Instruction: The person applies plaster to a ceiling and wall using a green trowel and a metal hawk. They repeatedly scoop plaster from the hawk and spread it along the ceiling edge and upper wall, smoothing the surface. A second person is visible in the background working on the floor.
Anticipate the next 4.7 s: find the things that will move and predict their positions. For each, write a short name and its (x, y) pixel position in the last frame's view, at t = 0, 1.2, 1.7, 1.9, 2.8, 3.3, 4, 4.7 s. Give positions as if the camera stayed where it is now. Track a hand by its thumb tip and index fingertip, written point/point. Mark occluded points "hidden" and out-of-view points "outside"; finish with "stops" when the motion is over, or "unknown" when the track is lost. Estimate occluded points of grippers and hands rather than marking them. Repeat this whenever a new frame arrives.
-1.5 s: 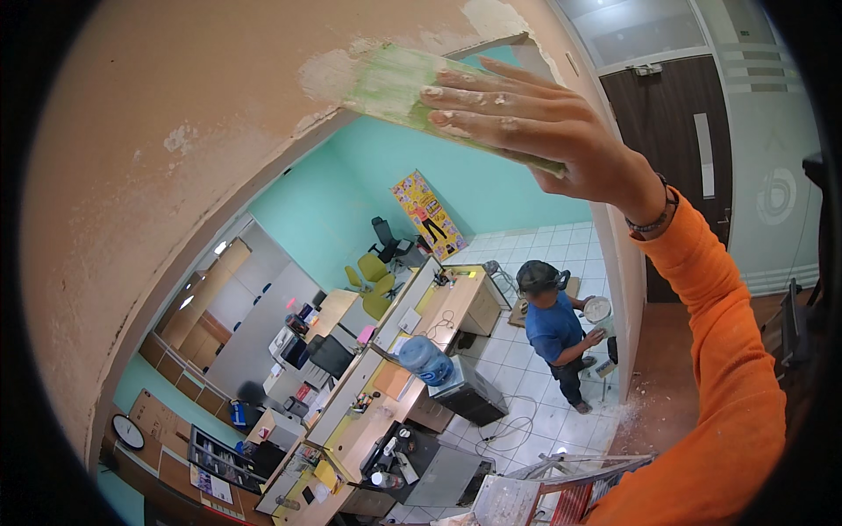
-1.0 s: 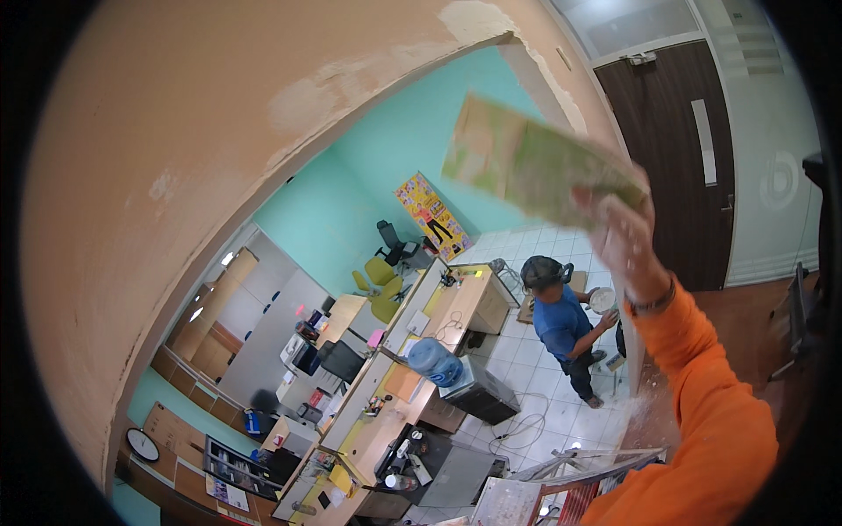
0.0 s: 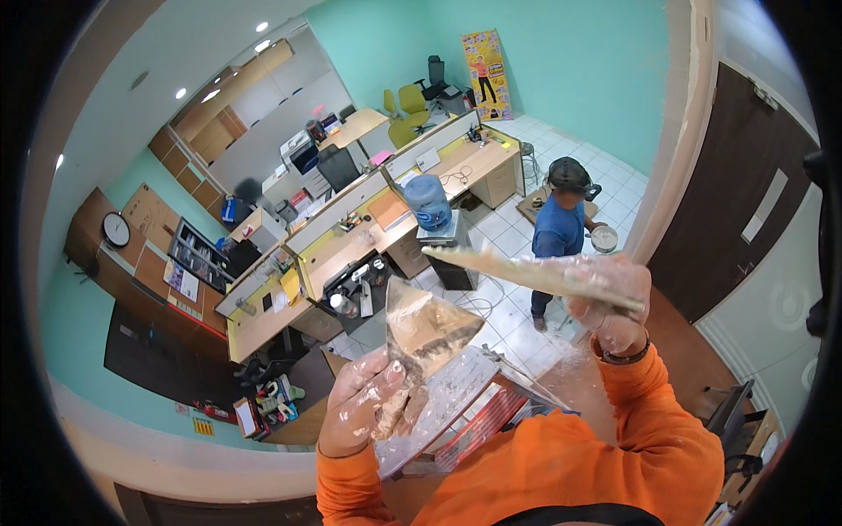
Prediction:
green plastic plaster spreader: (533, 275) hidden hidden (766, 72) (512, 291) (506, 301) (530, 268) (513, 291)
plaster-covered metal putty knife: (421, 342) (420, 339) (409, 331) (412, 314) (415, 272) (414, 300) (424, 329) (438, 340)
left hand: (385, 368)/(417, 347) (411, 379)/(407, 351) (396, 361)/(410, 356) (389, 337)/(408, 348) (411, 321)/(414, 294) (396, 328)/(409, 288) (411, 350)/(430, 352) (430, 373)/(436, 374)

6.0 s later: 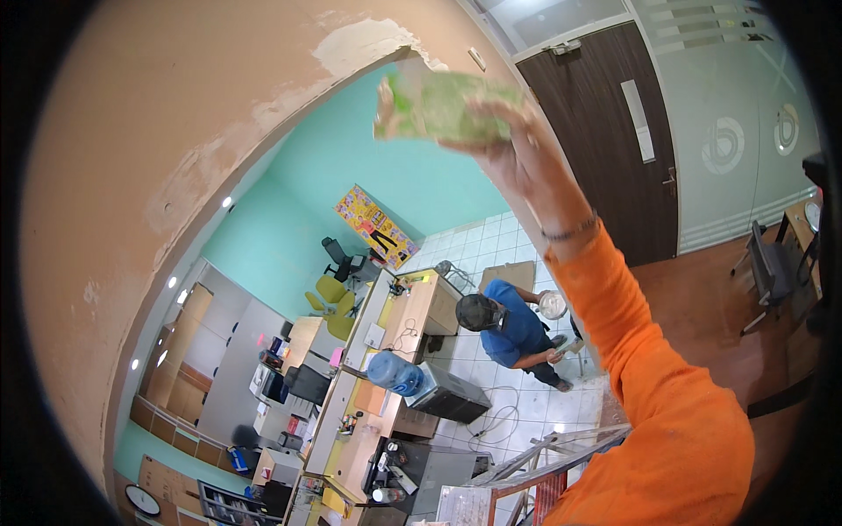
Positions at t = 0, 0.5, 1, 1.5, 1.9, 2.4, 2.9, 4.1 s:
green plastic plaster spreader: (450, 108) (381, 16) (385, 33) (360, 29) (329, 74) (217, 223) (151, 368) hidden
left hand: outside/(430, 515) outside/(425, 517) outside outside outside outside outside outside
right hand: (503, 105)/(480, 101) (383, 16)/(382, 11) (418, 32)/(404, 10) (398, 38)/(375, 11) (372, 93)/(367, 63) (297, 226)/(259, 188) (222, 389)/(183, 355) outside

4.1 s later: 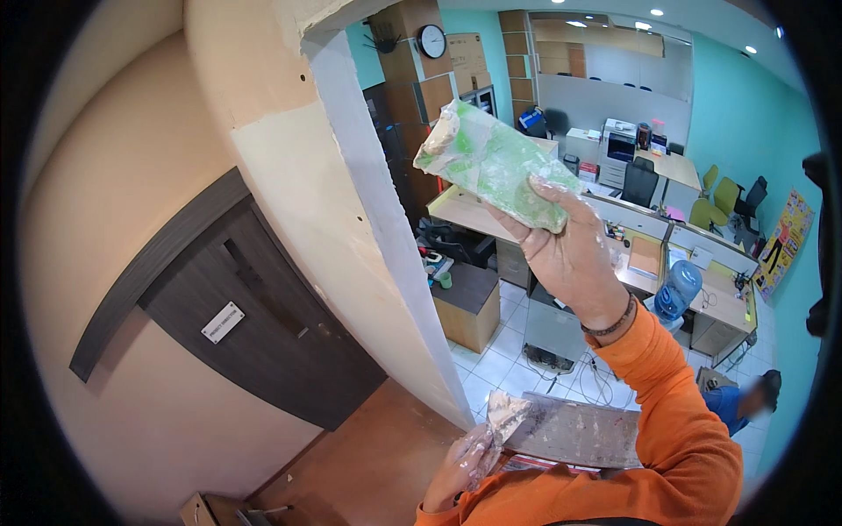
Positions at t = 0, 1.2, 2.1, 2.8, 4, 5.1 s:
green plastic plaster spreader: (497, 164) (462, 117) (375, 131) (368, 85) (355, 83) (404, 218)
plaster-covered metal putty knife: (501, 421) (547, 412) (544, 415) stops
left hand: (488, 438)/(498, 425) (528, 431)/(533, 419) (520, 434)/(531, 421) stops
right hand: (543, 181)/(517, 155) (473, 150)/(469, 119) (395, 180)/(363, 130) (392, 132)/(355, 81) (395, 126)/(336, 79) (419, 277)/(387, 226)

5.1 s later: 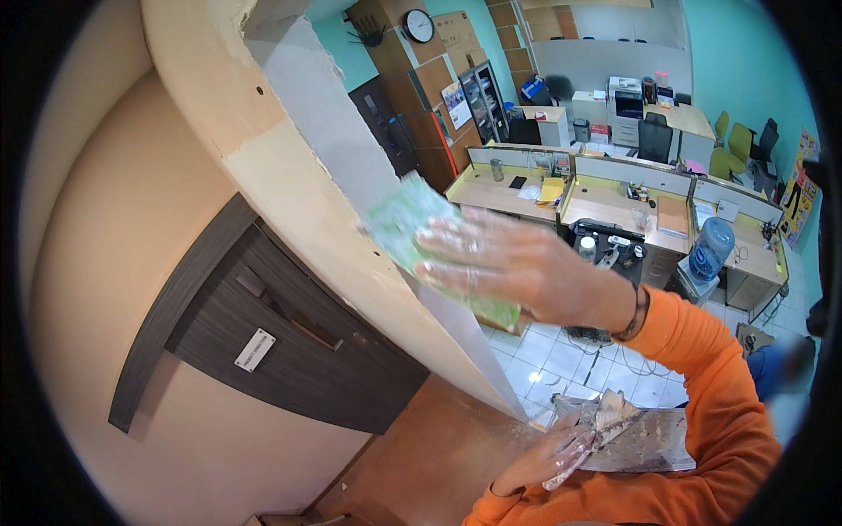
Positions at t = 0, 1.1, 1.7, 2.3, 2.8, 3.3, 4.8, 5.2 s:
green plastic plaster spreader: (441, 247) (370, 69) (452, 270) (476, 269) (486, 315) (437, 264) (465, 244) (433, 226)
right hand: (471, 320)/(419, 261) (413, 131)/(337, 62) (491, 314)/(441, 293) (508, 314)/(472, 280) (501, 347)/(473, 330) (469, 304)/(424, 274) (501, 293)/(458, 263) (471, 263)/(407, 236)

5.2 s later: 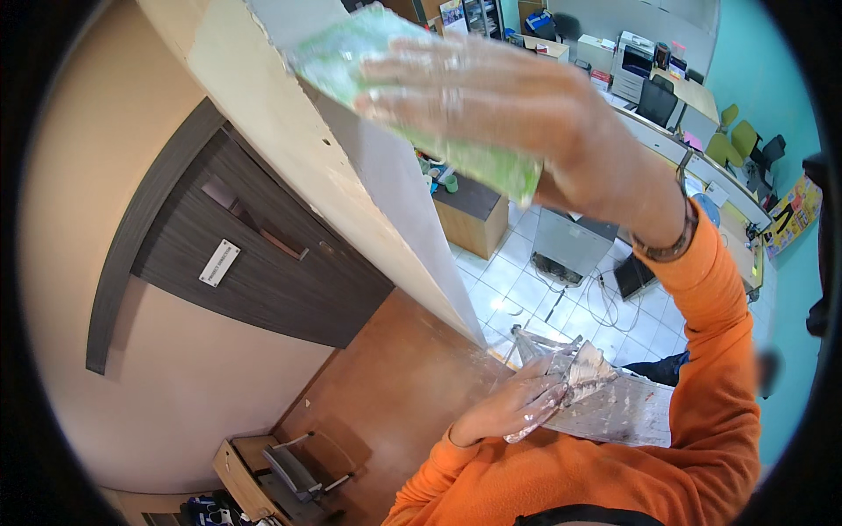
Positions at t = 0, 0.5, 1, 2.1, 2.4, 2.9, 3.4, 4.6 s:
green plastic plaster spreader: (410, 103) (448, 244) (444, 158) (441, 111) (404, 100) (453, 245) (516, 197) (567, 194)
right hand: (457, 161)/(372, 112) (480, 281)/(430, 267) (486, 221)/(428, 175) (497, 189)/(442, 132) (446, 166)/(372, 106) (484, 280)/(437, 266) (535, 229)/(525, 197) (627, 220)/(598, 180)

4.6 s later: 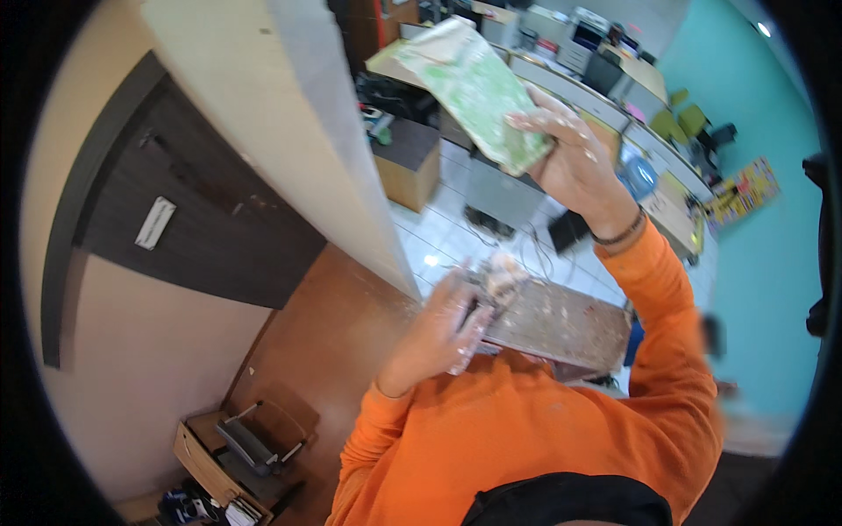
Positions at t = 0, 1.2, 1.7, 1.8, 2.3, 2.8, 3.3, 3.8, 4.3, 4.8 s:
green plastic plaster spreader: (476, 95) (302, 138) (120, 2) outside outside outside outside outside (176, 24) (216, 172)
plaster-covered metal putty knife: (496, 285) (494, 311) stops
left hand: (487, 313)/(478, 296) (338, 192)/(305, 157) (133, 40)/(118, 17) unknown
right hand: (535, 115)/(510, 87) (366, 194)/(351, 155) (623, 136)/(618, 111) (647, 154)/(647, 131) (699, 227)/(704, 212) (698, 233)/(701, 216) (693, 241)/(698, 226) (689, 235)/(693, 219) (687, 251)/(691, 233) (680, 253)/(684, 233)

